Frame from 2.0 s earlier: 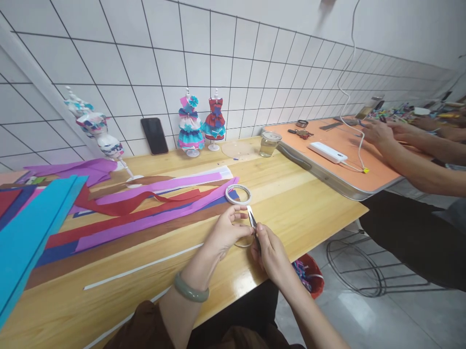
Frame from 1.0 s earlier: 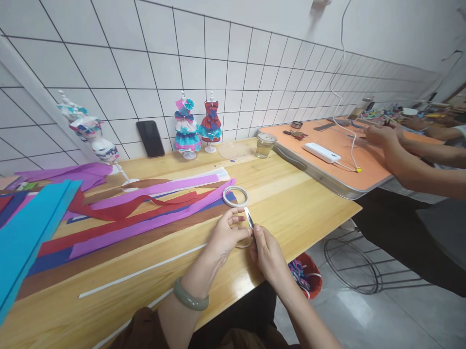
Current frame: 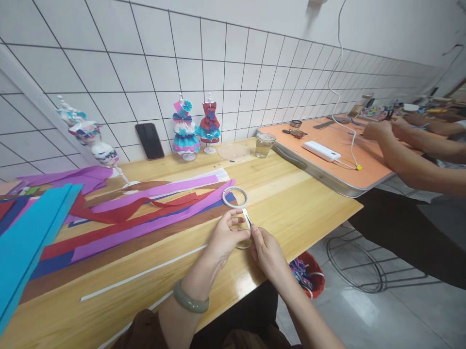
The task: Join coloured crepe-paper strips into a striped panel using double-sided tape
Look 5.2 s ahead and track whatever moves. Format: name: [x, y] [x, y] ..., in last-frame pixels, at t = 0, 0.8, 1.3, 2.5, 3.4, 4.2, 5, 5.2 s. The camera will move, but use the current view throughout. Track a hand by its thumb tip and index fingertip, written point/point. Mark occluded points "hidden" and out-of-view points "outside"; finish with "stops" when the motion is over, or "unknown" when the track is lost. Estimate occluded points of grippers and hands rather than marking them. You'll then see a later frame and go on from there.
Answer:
black and yellow snips: [251, 229] [264, 245] [278, 208] [282, 209] stops
roll of double-sided tape: [234, 197] [234, 197] [234, 197] [283, 180] [282, 193] stops
long white tape strip: [162, 301] [154, 306] [152, 307] stops
pink crepe-paper strip: [160, 221] [160, 221] [160, 221] [160, 221] [160, 221] [151, 229] [142, 230] [139, 232]
left hand: [251, 234]/[243, 213] [247, 229]/[244, 208] [245, 231]/[245, 211] [230, 214]/[228, 204] [108, 275]/[114, 259] [68, 262]/[78, 263] [22, 275]/[48, 245] [20, 271]/[43, 251]
right hand: [252, 225]/[251, 244] [263, 230]/[257, 248] [277, 210]/[281, 207] [281, 193]/[282, 196] [248, 209]/[244, 206] [177, 220]/[183, 225] [132, 280]/[133, 283] [88, 301]/[91, 304]

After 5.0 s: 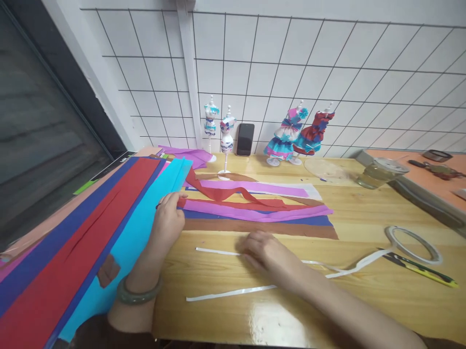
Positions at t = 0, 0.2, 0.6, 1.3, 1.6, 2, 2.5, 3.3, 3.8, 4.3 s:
long white tape strip: [304, 262] [304, 262] [288, 263] [290, 264] [287, 264] [305, 268] [280, 262] [271, 256] [280, 256] [306, 256]
left hand: [176, 210]/[188, 197] [178, 207]/[188, 200] [177, 214]/[192, 209] [212, 254]/[211, 251] [214, 244]/[208, 253] [212, 244]/[209, 251] [217, 242]/[211, 248] [219, 237]/[211, 245] [216, 232]/[210, 238] [214, 231]/[214, 237]
right hand: [244, 254]/[240, 256] [210, 251]/[208, 254] [204, 245]/[198, 250] [213, 244]/[213, 252] [211, 243]/[209, 249] [231, 233]/[226, 228] [268, 249]/[261, 246] [277, 258]/[276, 261] [285, 259]/[285, 265] [316, 264]/[315, 268]

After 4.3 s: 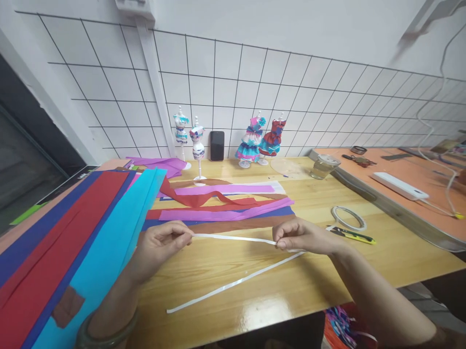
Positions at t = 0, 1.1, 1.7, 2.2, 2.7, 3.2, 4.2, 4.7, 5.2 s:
long white tape strip: [271, 242] [241, 235] [251, 240] [256, 238] [244, 262] [243, 268] [245, 267] [245, 266] [229, 259]
pink crepe-paper strip: [227, 215] [227, 215] [227, 215] [227, 215] [236, 218] [234, 218] [227, 205] [228, 190] [231, 192]
left hand: [190, 235]/[190, 241] [172, 229]/[170, 240] [168, 221]/[164, 233] [153, 213]/[152, 224] [160, 241]/[156, 255] [179, 247]/[171, 259] [184, 245]/[182, 256] [180, 239]/[179, 249] [166, 232]/[166, 244]
right hand: [278, 246]/[279, 251] [243, 238]/[241, 238] [262, 242]/[253, 222] [269, 231]/[257, 226] [279, 214]/[273, 213] [274, 212]/[264, 199] [247, 201]/[245, 204] [242, 196]/[236, 182] [235, 258]/[239, 268]

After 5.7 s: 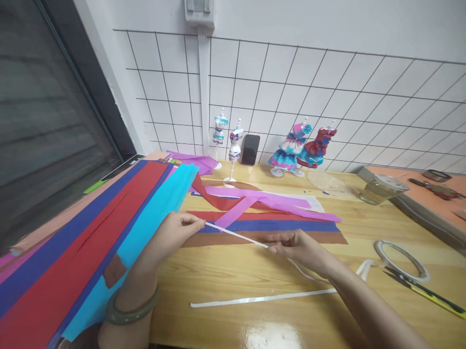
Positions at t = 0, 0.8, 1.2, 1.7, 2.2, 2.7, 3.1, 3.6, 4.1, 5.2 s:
long white tape strip: [268, 248] [263, 241] [255, 245] [253, 248] [253, 241] stops
left hand: [207, 223]/[207, 229] [200, 220]/[197, 224] [188, 238]/[188, 244] [183, 240]/[179, 249] [184, 240]/[180, 245] [182, 241]/[180, 246] [180, 244]/[179, 249] [178, 244]/[178, 250] [177, 244]/[179, 250] [179, 242]/[175, 240]
right hand: [270, 249]/[264, 245] [265, 241]/[268, 248] [258, 243]/[257, 250] [254, 244]/[261, 256] [257, 238]/[259, 245] stops

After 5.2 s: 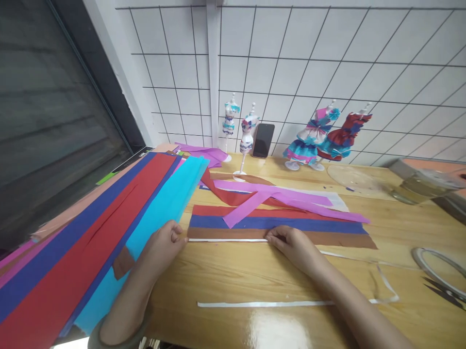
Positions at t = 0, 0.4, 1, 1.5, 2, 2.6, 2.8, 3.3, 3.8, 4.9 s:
long white tape strip: [267, 240] [266, 240] [266, 241] [266, 241] [266, 241] [267, 241] [268, 241] [269, 242] [267, 240] [284, 242]
left hand: [186, 237]/[182, 235] [187, 237]/[181, 234] [188, 237]/[183, 235] [188, 237]/[183, 234] [185, 234]/[184, 229] [218, 253]/[232, 244] [202, 252]/[213, 240] [226, 251]/[235, 241] [256, 232]/[260, 232] [264, 237]/[264, 236]
right hand: [271, 239]/[268, 243] [271, 238]/[268, 243] [271, 239]/[269, 245] [271, 239]/[269, 242] [271, 239]/[269, 240] [272, 238]/[269, 241] [272, 238]/[269, 241] [272, 239]/[269, 241] [273, 238]/[268, 240] [290, 230]/[283, 225]

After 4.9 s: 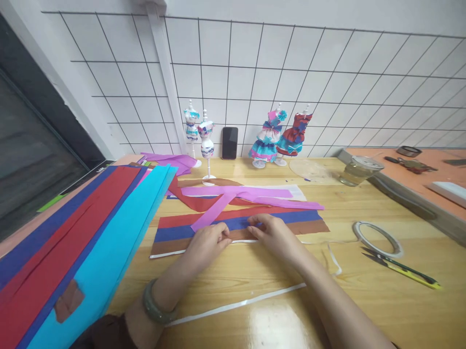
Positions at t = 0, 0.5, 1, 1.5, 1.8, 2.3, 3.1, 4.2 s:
left hand: [229, 240]/[229, 238] [226, 241]/[226, 247] [212, 241]/[210, 248] [211, 243]/[210, 248] [220, 245]/[219, 249] [212, 245]/[214, 251] [225, 249]/[232, 254] [240, 256]/[247, 249]
right hand: [252, 228]/[247, 224] [300, 243]/[290, 241] [306, 238]/[297, 242] [308, 239]/[301, 243] [308, 239]/[305, 242] [308, 241]/[299, 239] [299, 241]/[297, 245] [277, 249]/[273, 249]

